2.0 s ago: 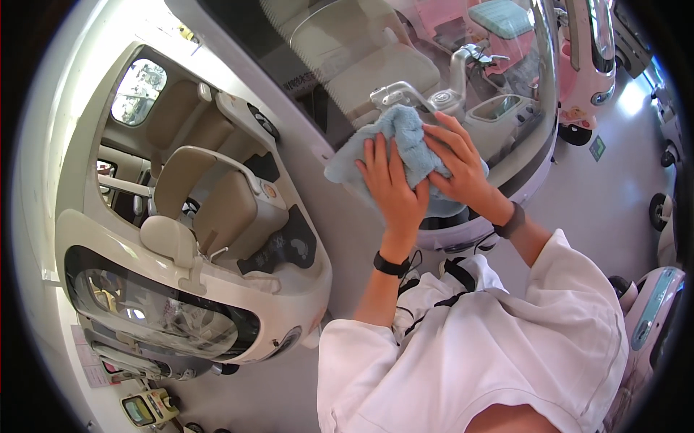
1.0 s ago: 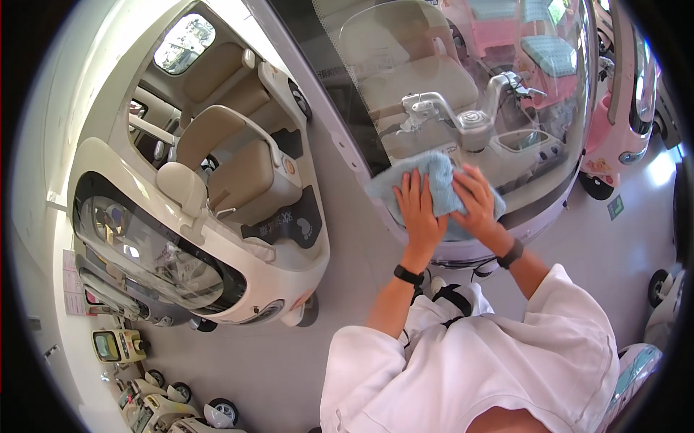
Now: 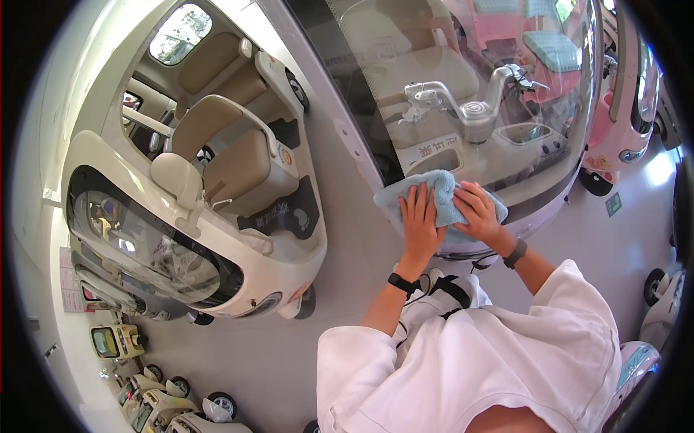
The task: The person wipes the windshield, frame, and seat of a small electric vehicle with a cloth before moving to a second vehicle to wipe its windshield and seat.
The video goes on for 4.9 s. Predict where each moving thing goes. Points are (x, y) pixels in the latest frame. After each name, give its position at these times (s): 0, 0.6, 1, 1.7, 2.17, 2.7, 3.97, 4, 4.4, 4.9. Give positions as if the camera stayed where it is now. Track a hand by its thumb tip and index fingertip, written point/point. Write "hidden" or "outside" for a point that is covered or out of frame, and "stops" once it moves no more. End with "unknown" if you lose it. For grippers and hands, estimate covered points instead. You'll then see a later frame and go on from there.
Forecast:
light blue cloth: (442, 202) (450, 189) (444, 197) (442, 176) (444, 210) (445, 200) (168, 232) (173, 230) (223, 260) (189, 256)
left hand: (448, 212)/(431, 185) (461, 204)/(437, 174) (449, 234)/(431, 206) (457, 193)/(434, 161) (453, 224)/(436, 196) (454, 218)/(436, 189) (182, 236)/(164, 233) (185, 232)/(167, 228) (236, 267)/(219, 261) (203, 259)/(184, 258)
right hand: (455, 216)/(453, 195) (460, 203)/(464, 179) (441, 211)/(443, 188) (458, 192)/(456, 169) (457, 225)/(456, 204) (457, 214)/(460, 195) (184, 240)/(166, 229) (185, 237)/(168, 226) (238, 267)/(219, 257) (202, 258)/(187, 250)

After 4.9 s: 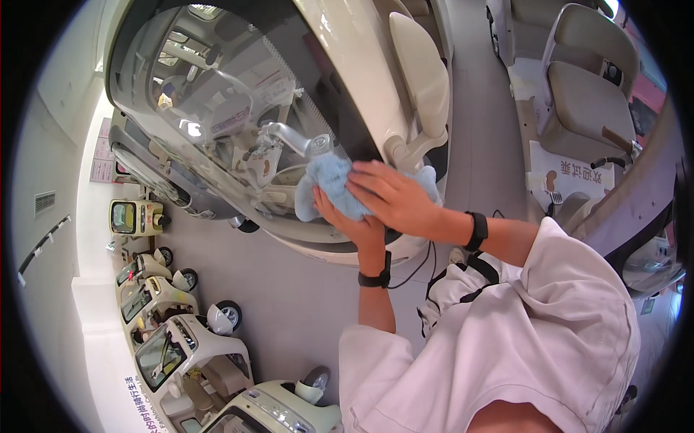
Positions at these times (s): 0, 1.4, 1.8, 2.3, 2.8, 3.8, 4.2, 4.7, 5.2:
light blue cloth: (345, 188) (380, 222) (348, 198) (352, 211) (368, 225) (291, 142) (316, 147) (319, 156) (360, 210)
left hand: (371, 203)/(327, 186) (386, 234)/(370, 219) (361, 209)/(337, 191) (361, 224)/(343, 204) (374, 234)/(355, 215) (311, 158)/(263, 130) (340, 171)/(297, 142) (342, 176)/(307, 147) (376, 226)/(348, 208)
right hand: (371, 202)/(352, 182) (393, 236)/(383, 219) (363, 214)/(350, 194) (369, 226)/(351, 209) (379, 234)/(371, 219) (316, 139)/(276, 122) (335, 160)/(308, 137) (341, 175)/(315, 154) (370, 228)/(356, 215)

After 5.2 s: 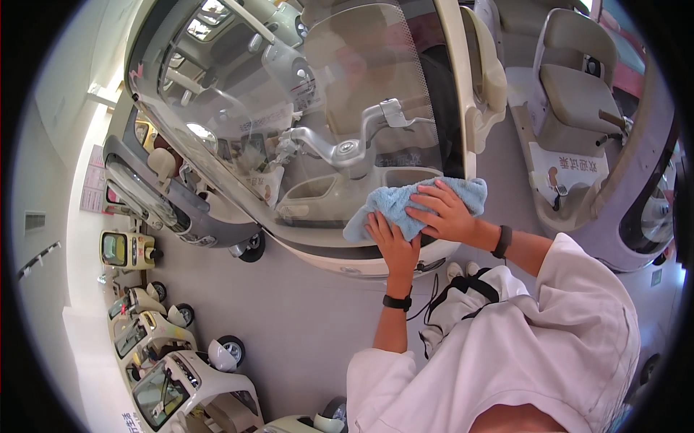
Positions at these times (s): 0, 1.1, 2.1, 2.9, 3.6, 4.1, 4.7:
light blue cloth: (407, 209) (398, 249) (445, 305) outside hidden outside hidden
left hand: (421, 226)/(392, 209) (393, 268)/(392, 251) (433, 305)/(441, 293) outside unknown
right hand: (420, 226)/(408, 211) (406, 268)/(402, 256) (441, 311)/(448, 302) outside unknown

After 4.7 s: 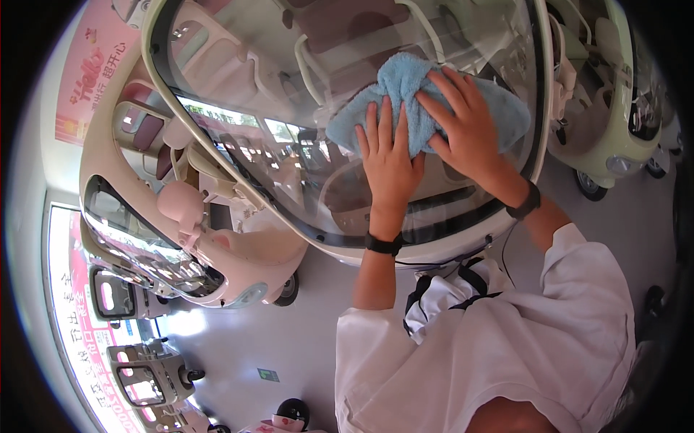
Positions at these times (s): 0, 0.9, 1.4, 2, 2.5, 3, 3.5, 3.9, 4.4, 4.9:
light blue cloth: (418, 106) (390, 123) (358, 167) (400, 236) (377, 160) (407, 223) (447, 187) (460, 164) (484, 124) (457, 179)
left hand: (416, 146)/(404, 103) (390, 157)/(381, 114) (362, 197)/(347, 165) (388, 259)/(394, 239) (373, 187)/(363, 152) (395, 247)/(400, 222) (441, 215)/(450, 185) (440, 197)/(452, 161) (478, 161)/(495, 123) (436, 209)/(447, 182)
right hand: (436, 125)/(423, 95) (413, 141)/(401, 111) (373, 180)/(357, 161) (414, 248)/(405, 236) (394, 174)/(383, 149) (424, 232)/(410, 220) (468, 203)/(465, 183) (481, 172)/(471, 157) (506, 145)/(511, 119) (478, 184)/(468, 172)

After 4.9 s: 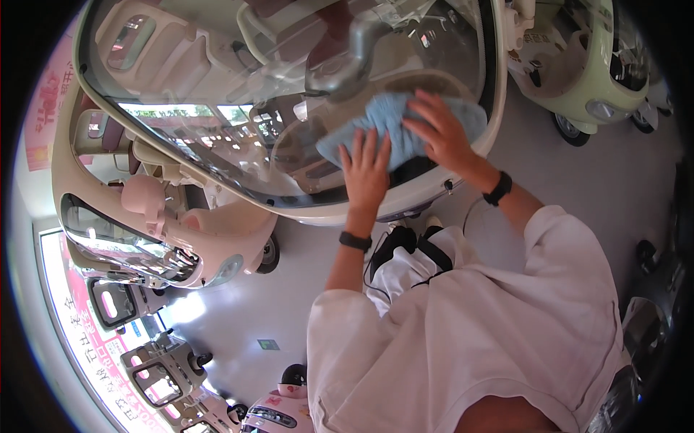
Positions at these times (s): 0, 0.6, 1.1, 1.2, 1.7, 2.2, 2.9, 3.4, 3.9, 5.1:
light blue cloth: (398, 128) (395, 181) (357, 199) (351, 203) (269, 236) (153, 238) (128, 226) (195, 255) (150, 251) (169, 267)
left hand: (382, 162)/(388, 132) (377, 202)/(383, 180) (345, 216)/(349, 201) (339, 219)/(343, 206) (272, 256)/(265, 240) (166, 249)/(150, 244) (135, 228)/(118, 225) (206, 267)/(194, 257) (159, 255)/(143, 250) (175, 272)/(163, 266)
right hand: (422, 131)/(405, 119) (410, 188)/(399, 173) (374, 206)/(364, 196) (368, 212)/(357, 200) (289, 244)/(271, 235) (166, 237)/(147, 234) (129, 218)/(113, 219) (203, 260)/(187, 256) (153, 249)/(139, 249) (178, 272)/(167, 267)

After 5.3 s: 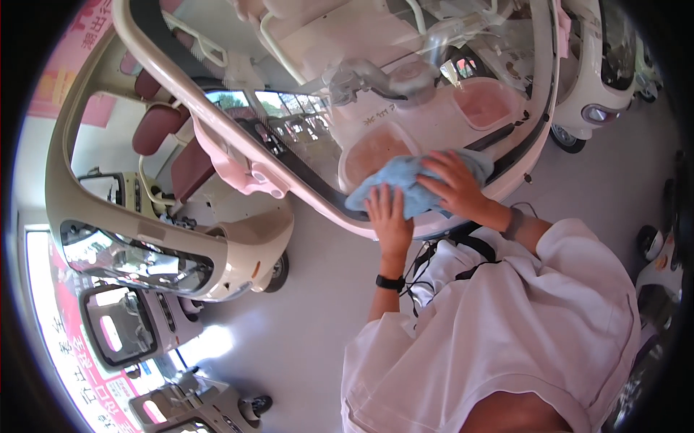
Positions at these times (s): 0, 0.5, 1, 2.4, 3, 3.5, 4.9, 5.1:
light blue cloth: (415, 182) (444, 87) (379, 119) (478, 128) (473, 102) (474, 45) (437, 176) (397, 132)
left hand: (405, 213)/(397, 186) (453, 123)/(450, 71) (374, 153)/(346, 114) (470, 160)/(468, 121) (466, 137)/(462, 97) (463, 71)/(460, 19) (423, 207)/(421, 171) (394, 167)/(373, 125)
right hand: (436, 191)/(419, 174) (480, 99)/(478, 65) (396, 130)/(379, 99) (500, 140)/(493, 113) (498, 117)/(496, 84) (493, 53)/(491, 19) (464, 172)/(449, 160) (431, 129)/(408, 110)

